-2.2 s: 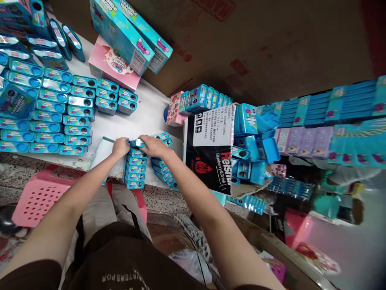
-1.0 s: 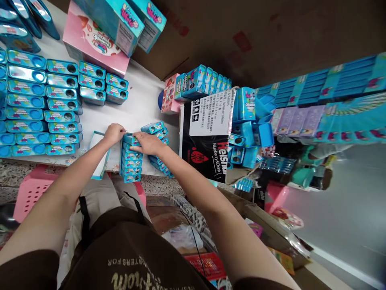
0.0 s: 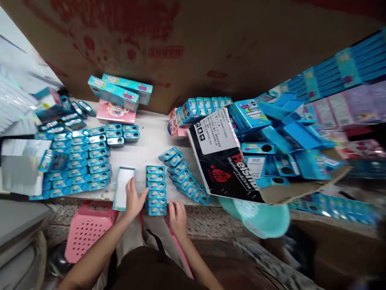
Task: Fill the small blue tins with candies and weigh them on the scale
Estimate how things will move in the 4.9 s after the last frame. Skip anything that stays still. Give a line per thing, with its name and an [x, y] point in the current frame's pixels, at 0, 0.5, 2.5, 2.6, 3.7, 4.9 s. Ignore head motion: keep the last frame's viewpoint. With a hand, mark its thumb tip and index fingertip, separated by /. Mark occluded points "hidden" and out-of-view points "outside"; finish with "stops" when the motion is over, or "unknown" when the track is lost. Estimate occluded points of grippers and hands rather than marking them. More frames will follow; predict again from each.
blue display tray with white interior: [124, 188] [124, 188] [125, 183] [126, 183] [127, 178] [126, 179]
bunch of three blue tins: [115, 135] [115, 131] [126, 196] [127, 196] [129, 190] [125, 192]
pair of blue tins: [131, 132] [131, 132] [131, 132] [131, 132] [131, 132] [143, 138]
left hand: [144, 188]/[134, 176] [116, 144]/[113, 121] [125, 205]/[129, 183] [125, 205]/[129, 183] [130, 202]/[131, 179] [149, 148]/[152, 137]
right hand: [171, 203]/[168, 202] [164, 194]/[162, 190] unknown

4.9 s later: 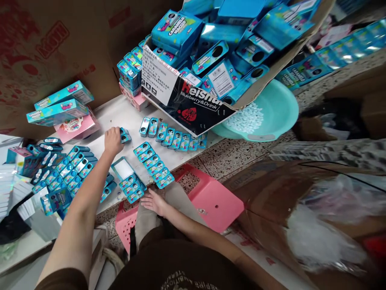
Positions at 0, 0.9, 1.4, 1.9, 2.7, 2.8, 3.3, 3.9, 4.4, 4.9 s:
pair of blue tins: [122, 135] [125, 171] [125, 172] [122, 175] stops
small blue tin: hidden hidden hidden [101, 190] [101, 190] [101, 190] [101, 191] [99, 181] [112, 165] [116, 162]
left hand: [124, 142]/[119, 132] [130, 177]/[121, 163] [133, 176]/[122, 163] [110, 199]/[102, 190] [108, 198]/[103, 192] [108, 198]/[105, 193] [107, 198]/[104, 191] [101, 189]/[92, 179] [114, 169]/[110, 161] [115, 167]/[114, 157]
right hand: [150, 188]/[143, 194] [144, 182]/[138, 185] [144, 183]/[138, 184] [145, 185]/[139, 188] unknown

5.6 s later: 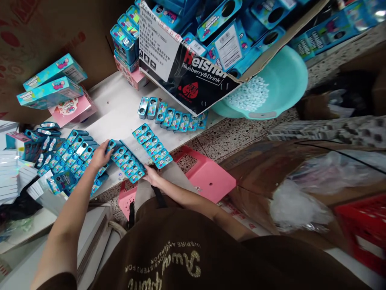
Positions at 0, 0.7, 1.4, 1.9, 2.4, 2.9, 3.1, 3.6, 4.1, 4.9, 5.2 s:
blue display tray with white interior: [128, 163] [132, 167] [119, 153] [107, 133] stops
bunch of three blue tins: [133, 169] [133, 169] [124, 160] [115, 138] stops
pair of blue tins: [121, 155] [121, 155] [111, 147] [101, 127] stops
small blue tin: [112, 146] [118, 149] [105, 138] [92, 120] stops
blue display tray with white interior: [49, 93] [49, 93] [49, 93] [49, 93] [49, 93] [48, 108] [46, 108] [128, 178] [136, 168] stops
left hand: [114, 150]/[111, 141] [127, 151]/[109, 141] [95, 200]/[75, 204] [66, 187]/[58, 190] [55, 180]/[36, 178] [65, 108]/[54, 93] [66, 110]/[58, 105] [122, 191]/[123, 196] [92, 184]/[82, 179] [107, 170]/[98, 162] [109, 173]/[100, 165]
right hand: [144, 165]/[141, 167] [145, 166]/[138, 168] [136, 158]/[130, 159] [128, 150]/[124, 155] [150, 162]/[147, 162] [162, 161]/[157, 160] [167, 158]/[162, 158] [146, 160]/[138, 171] [143, 169]/[143, 164] [143, 177]/[141, 167] [143, 178]/[139, 168]

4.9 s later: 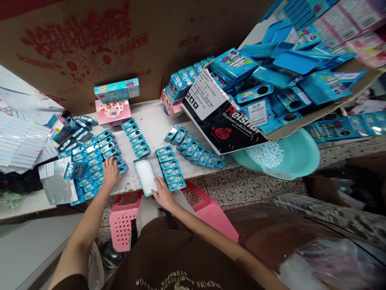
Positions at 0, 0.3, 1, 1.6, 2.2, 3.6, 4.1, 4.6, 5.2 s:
bunch of three blue tins: [118, 164] [121, 166] [152, 183] [151, 180] [153, 180] [151, 187] stops
bunch of blue tins: [107, 146] [107, 146] [107, 146] [107, 146] [107, 146] [110, 144] [112, 144] [133, 165] [135, 164]
left hand: [123, 171]/[118, 160] [124, 174]/[120, 163] [154, 192]/[148, 178] [154, 188]/[147, 176] [159, 187]/[153, 175] [114, 149]/[112, 139] [113, 151]/[113, 141] [134, 170]/[133, 162] [140, 167]/[137, 160]
right hand: [153, 190]/[153, 179] [153, 191]/[152, 180] [159, 189]/[159, 184] [160, 184]/[158, 183] [162, 184]/[159, 181] unknown

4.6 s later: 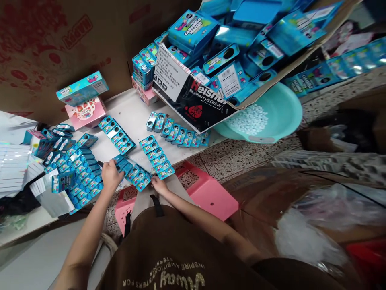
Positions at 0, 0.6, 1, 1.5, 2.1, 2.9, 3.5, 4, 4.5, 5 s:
blue display tray with white interior: [133, 172] [133, 173] [136, 175] [131, 185] [134, 185] [132, 187] [131, 184] [132, 184] [132, 178] [133, 178]
bunch of blue tins: [122, 165] [124, 164] [127, 169] [123, 179] [126, 179] [124, 182] [122, 177] [124, 176] [124, 171] [125, 172]
small blue tin: hidden hidden hidden hidden [122, 172] [120, 168] [112, 162] stops
left hand: [121, 171]/[117, 163] [126, 167]/[121, 160] [125, 172]/[125, 164] [126, 177]/[128, 168] [132, 179]/[120, 178] [132, 181]/[119, 179] [127, 188]/[122, 172] [127, 181]/[122, 168] [130, 179]/[121, 166] [131, 179]/[122, 166]
right hand: [152, 179]/[149, 180] [151, 183]/[148, 181] [151, 193]/[153, 193] [128, 169]/[125, 163] [124, 167]/[123, 164] [121, 162]/[124, 162] [113, 160]/[116, 157] [131, 168]/[135, 168] [132, 164]/[133, 164] [133, 168]/[135, 165]

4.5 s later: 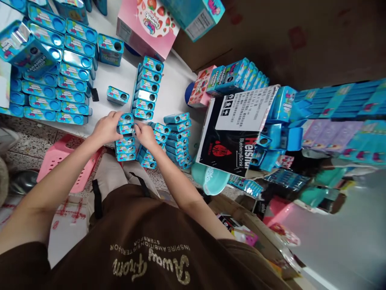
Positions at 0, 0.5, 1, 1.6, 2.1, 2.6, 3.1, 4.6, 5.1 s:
blue display tray with white interior: [125, 139] [126, 139] [124, 141] [121, 142] [121, 142] [119, 143] [125, 145] stops
bunch of blue tins: [125, 125] [125, 126] [122, 127] [117, 130] [117, 130] [117, 130] [117, 130] [118, 137] [119, 138]
small blue tin: [118, 96] [118, 96] [118, 96] [118, 96] [119, 110] [119, 116] [122, 118] [119, 124] [124, 123]
left hand: [121, 136]/[123, 114] [122, 137]/[123, 115] [122, 129]/[122, 118] [136, 141]/[124, 120] [136, 145]/[123, 124] [114, 134]/[104, 122] [113, 120]/[116, 117] [109, 153]/[124, 150] [115, 150]/[127, 147]
right hand: [135, 125]/[132, 125] [133, 129]/[133, 128] [130, 130]/[131, 128] [121, 105]/[123, 87] [123, 115]/[118, 103] [125, 119]/[119, 109] [127, 120]/[120, 111] [127, 126]/[119, 118] [129, 128]/[125, 121]

